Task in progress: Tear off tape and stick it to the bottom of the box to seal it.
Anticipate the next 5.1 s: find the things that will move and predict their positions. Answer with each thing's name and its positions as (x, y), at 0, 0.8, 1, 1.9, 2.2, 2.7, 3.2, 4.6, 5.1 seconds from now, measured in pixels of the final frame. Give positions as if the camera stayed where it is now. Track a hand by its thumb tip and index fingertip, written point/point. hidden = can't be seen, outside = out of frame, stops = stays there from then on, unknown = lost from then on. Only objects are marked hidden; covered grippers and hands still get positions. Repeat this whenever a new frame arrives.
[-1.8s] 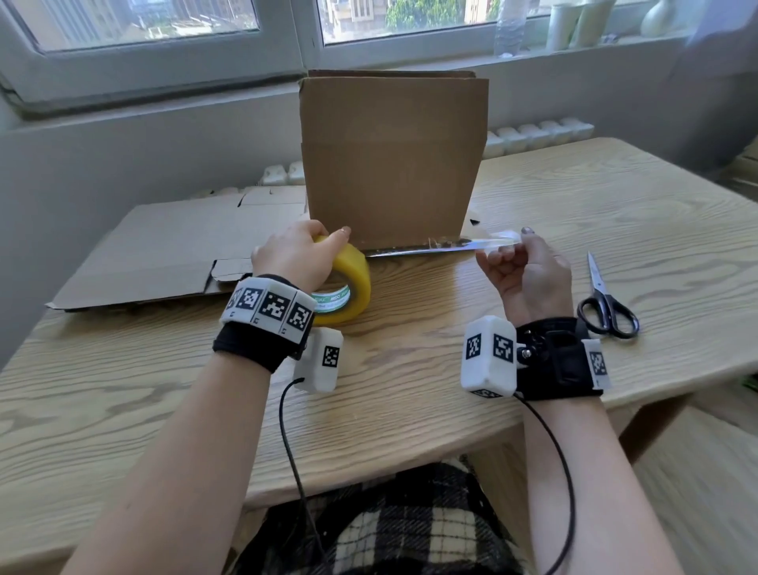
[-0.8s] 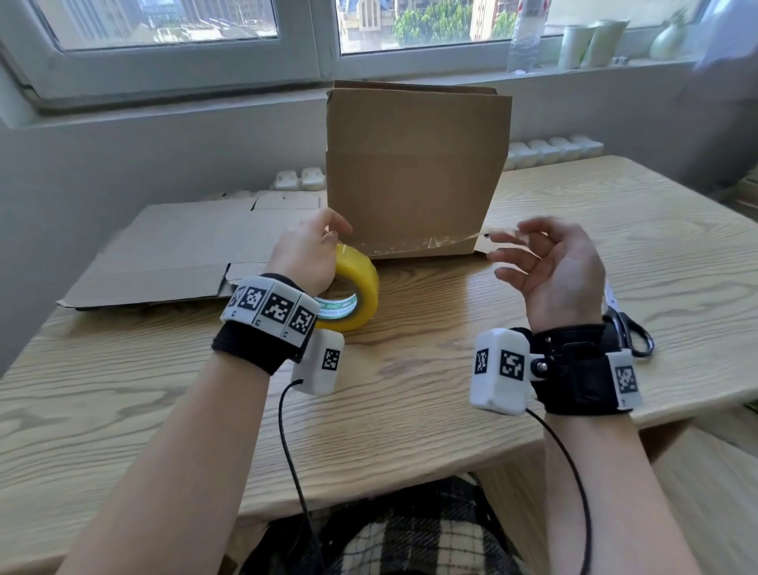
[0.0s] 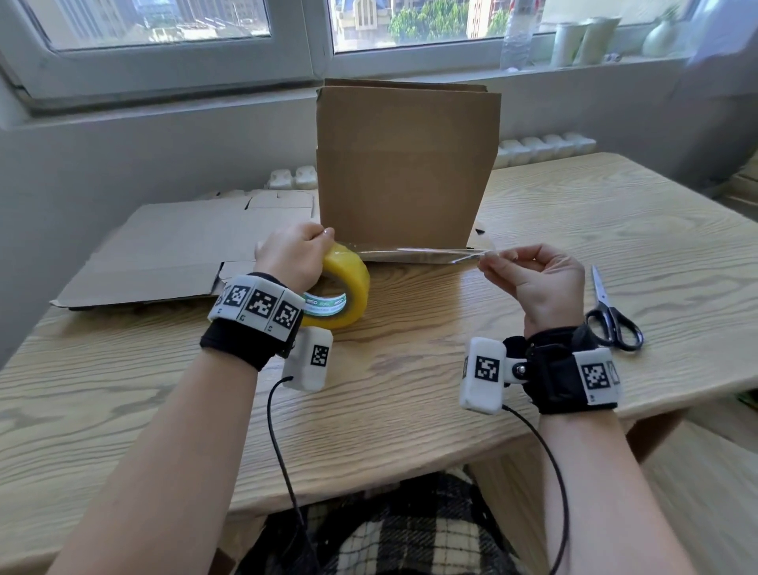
yellow packing tape roll: (332, 287) (331, 288) (328, 282) (343, 266) (322, 258) (241, 105) (251, 121) (187, 249) (171, 240)
brown cardboard box: (405, 170) (405, 170) (405, 170) (405, 170) (405, 170) (405, 170) (387, 178) (340, 251) (335, 264)
left hand: (328, 224)/(329, 237) (345, 220)/(338, 224) (361, 223)/(336, 253) (373, 268)/(354, 280) (344, 182)/(308, 228) (281, 66)/(234, 76) (270, 62)/(233, 95) (195, 191)/(180, 229) (158, 183)/(174, 188)
right hand: (486, 257)/(505, 258) (546, 227)/(568, 228) (545, 206)/(567, 210) (534, 181)/(553, 189) (545, 141)/(566, 154) (476, 40)/(503, 40) (448, 71)/(466, 74) (378, 116)/(393, 109) (381, 130)/(390, 124)

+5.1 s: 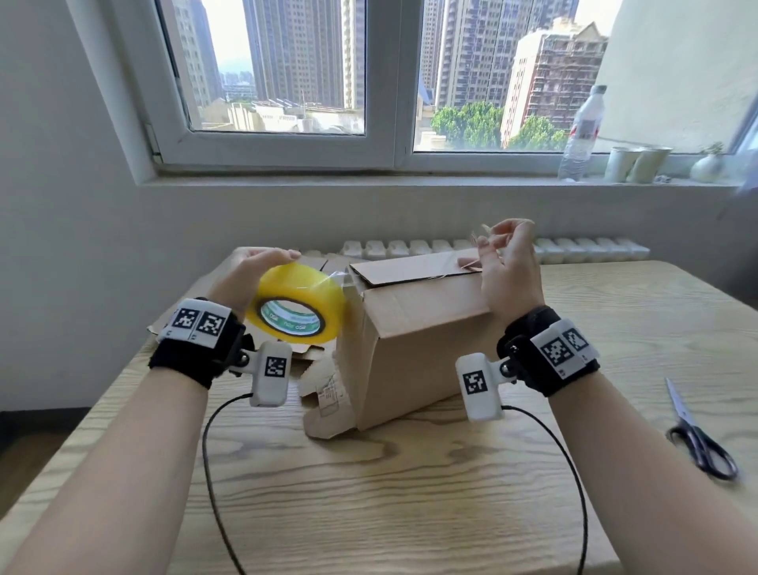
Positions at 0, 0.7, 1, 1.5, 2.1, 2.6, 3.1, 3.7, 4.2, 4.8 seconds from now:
yellow packing tape roll: (295, 307) (295, 307) (302, 318) (282, 329) (324, 388) (325, 388) (336, 402) (395, 492) (454, 509) (483, 489)
brown cardboard box: (417, 341) (412, 347) (418, 352) (412, 337) (407, 337) (404, 326) (415, 324) (424, 332) (446, 328) (458, 339)
left hand: (301, 261)/(308, 264) (306, 260)/(299, 263) (315, 262)/(289, 270) (318, 288)/(289, 306) (356, 292)/(380, 275) (317, 250)/(352, 239) (339, 264)/(381, 262) (386, 293)/(388, 299) (427, 259)/(407, 257) (453, 304)/(445, 246)
right hand: (485, 235)/(495, 232) (489, 205)/(486, 202) (487, 211)/(486, 209) (465, 201)/(468, 194) (447, 199)/(449, 193) (449, 177)/(453, 170) (392, 149)/(380, 123) (431, 149)/(428, 128) (505, 153)/(507, 134) (536, 150)/(533, 134)

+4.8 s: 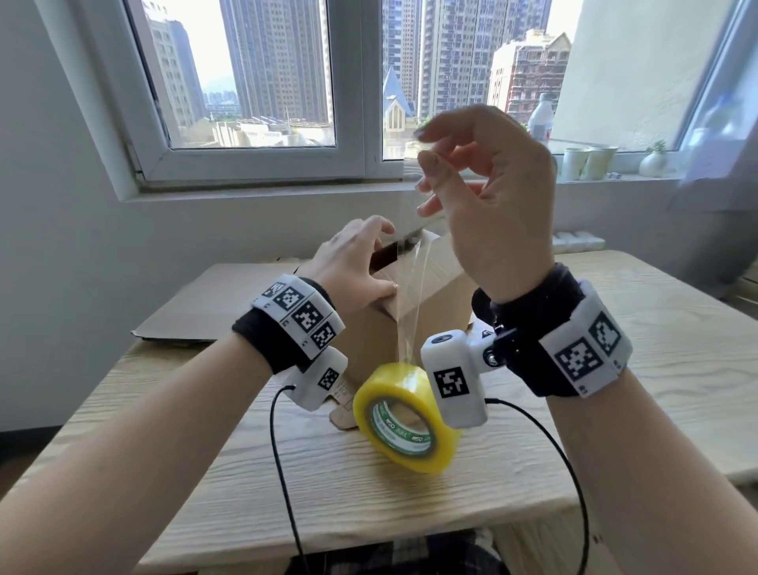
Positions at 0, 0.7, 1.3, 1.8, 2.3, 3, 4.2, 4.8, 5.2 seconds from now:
yellow packing tape roll: (405, 418) (363, 386) (369, 382) (354, 370) (365, 373) (355, 368) (289, 334) (267, 371) (258, 404)
brown cardboard box: (409, 318) (395, 312) (398, 313) (395, 312) (403, 310) (392, 315) (393, 316) (378, 309) (319, 310)
left hand: (400, 286)/(393, 237) (379, 273)/(402, 299) (378, 339)/(374, 327) (358, 316)/(355, 320) (375, 311)/(360, 325) (378, 340)/(348, 374) (315, 289)/(292, 325) (276, 337)/(278, 358) (280, 378)/(264, 398)
right hand: (428, 149)/(423, 137) (380, 145)/(371, 132) (413, 132)/(401, 123) (451, 181)/(451, 173) (447, 244)/(442, 231) (440, 249)/(443, 239) (459, 248)/(458, 229) (441, 197)/(457, 170) (352, 175)/(353, 124)

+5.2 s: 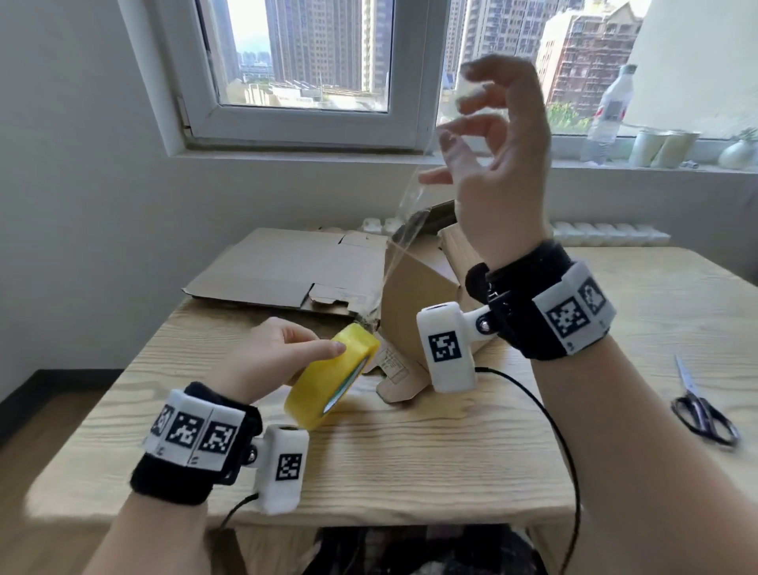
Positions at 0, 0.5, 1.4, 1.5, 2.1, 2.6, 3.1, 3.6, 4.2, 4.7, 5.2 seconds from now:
left hand: (348, 351)/(323, 368) (373, 278)/(369, 270) (343, 265)/(337, 261) (340, 263)/(336, 262) (330, 256)/(327, 258) (332, 256)/(330, 255) (325, 253)/(324, 257) (331, 260)/(332, 254) (329, 258)/(332, 254) (321, 256)/(325, 256) (335, 244)/(333, 254)
right hand: (453, 136)/(471, 74) (403, 118)/(402, 40) (393, 197)/(388, 195) (374, 247)/(364, 251) (340, 292)/(335, 291) (337, 286)/(334, 289) (345, 284)/(341, 288) (340, 278)/(334, 271) (348, 279)/(342, 287) (354, 277)/(350, 287) (348, 260)/(335, 250)

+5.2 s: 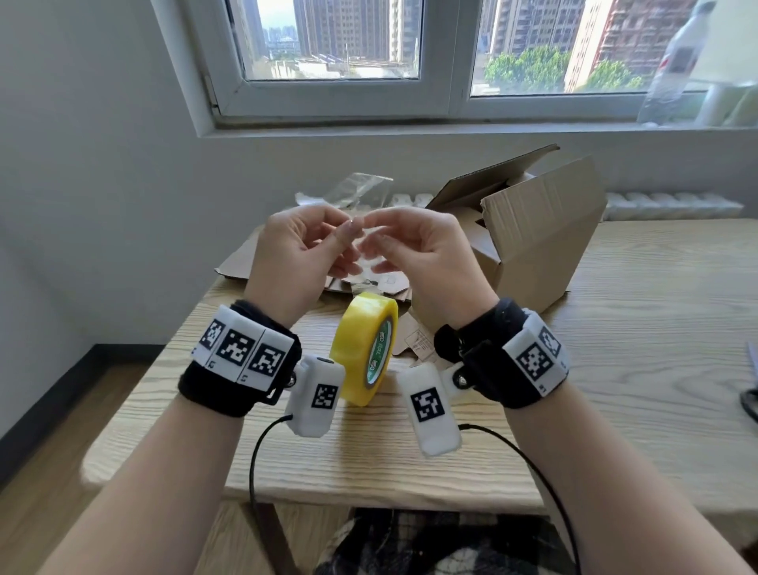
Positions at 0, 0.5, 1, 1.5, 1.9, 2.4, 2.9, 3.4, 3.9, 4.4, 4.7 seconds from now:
yellow packing tape roll: (365, 349) (366, 350) (363, 349) (356, 354) (350, 356) (352, 354) (362, 357) (352, 370) (358, 359) (364, 382) (363, 384)
left hand: (364, 220)/(362, 231) (361, 218)/(358, 231) (370, 233)/(371, 228) (360, 254)/(363, 239) (359, 281)/(364, 267) (332, 183)/(359, 242) (374, 209)/(366, 228) (352, 221)/(356, 240) (343, 235)/(354, 241) (336, 99)/(340, 133) (333, 6)/(325, 29)
right hand: (378, 238)/(364, 227) (386, 234)/(375, 209) (405, 200)/(382, 213) (389, 193)/(376, 210) (363, 196)/(343, 181) (372, 124)/(394, 90) (365, 149)/(389, 108) (352, 161)/(376, 111) (366, 161)/(388, 130) (389, 137)/(405, 107) (400, 119)/(420, 85)

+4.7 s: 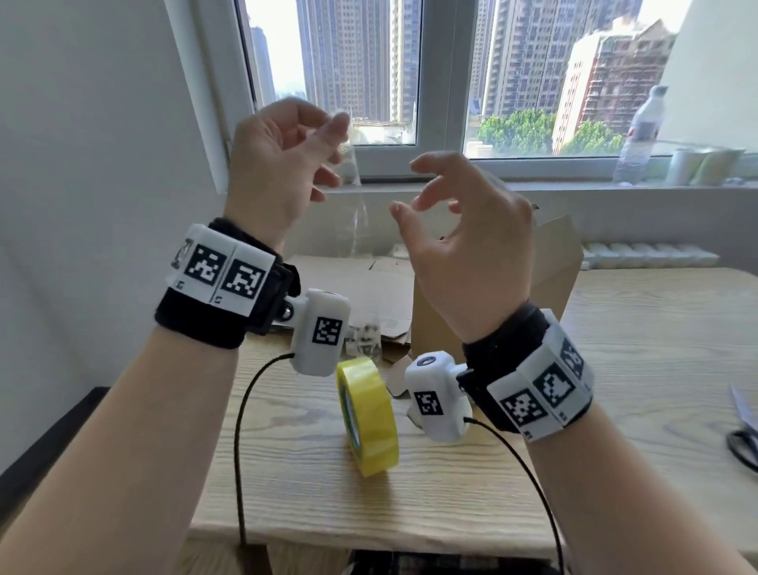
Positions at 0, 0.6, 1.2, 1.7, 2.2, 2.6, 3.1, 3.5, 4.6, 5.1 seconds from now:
yellow packing tape roll: (367, 416) (373, 412) (410, 398) (374, 356) (390, 300) (401, 289) (390, 285) (385, 282) (384, 327) (380, 320)
brown cardboard box: (491, 301) (491, 301) (491, 301) (491, 301) (491, 301) (497, 304) (482, 299) (477, 313) (485, 324) (486, 324)
left hand: (348, 118)/(341, 133) (394, 78)/(378, 109) (409, 340)/(385, 334) (391, 308)/(376, 292) (432, 236)/(408, 253) (443, 220)/(422, 247) (423, 210)/(413, 234) (408, 208)/(404, 228) (439, 273)/(415, 296) (438, 268)/(405, 289)
right hand: (398, 197)/(414, 172) (365, 118)/(376, 127) (373, 106)/(374, 117) (462, 43)/(464, 41) (624, 161)/(622, 170) (583, 176)/(581, 184) (509, 186)/(510, 194) (525, 202)/(521, 210) (542, 232)/(527, 235) (533, 235)/(545, 221)

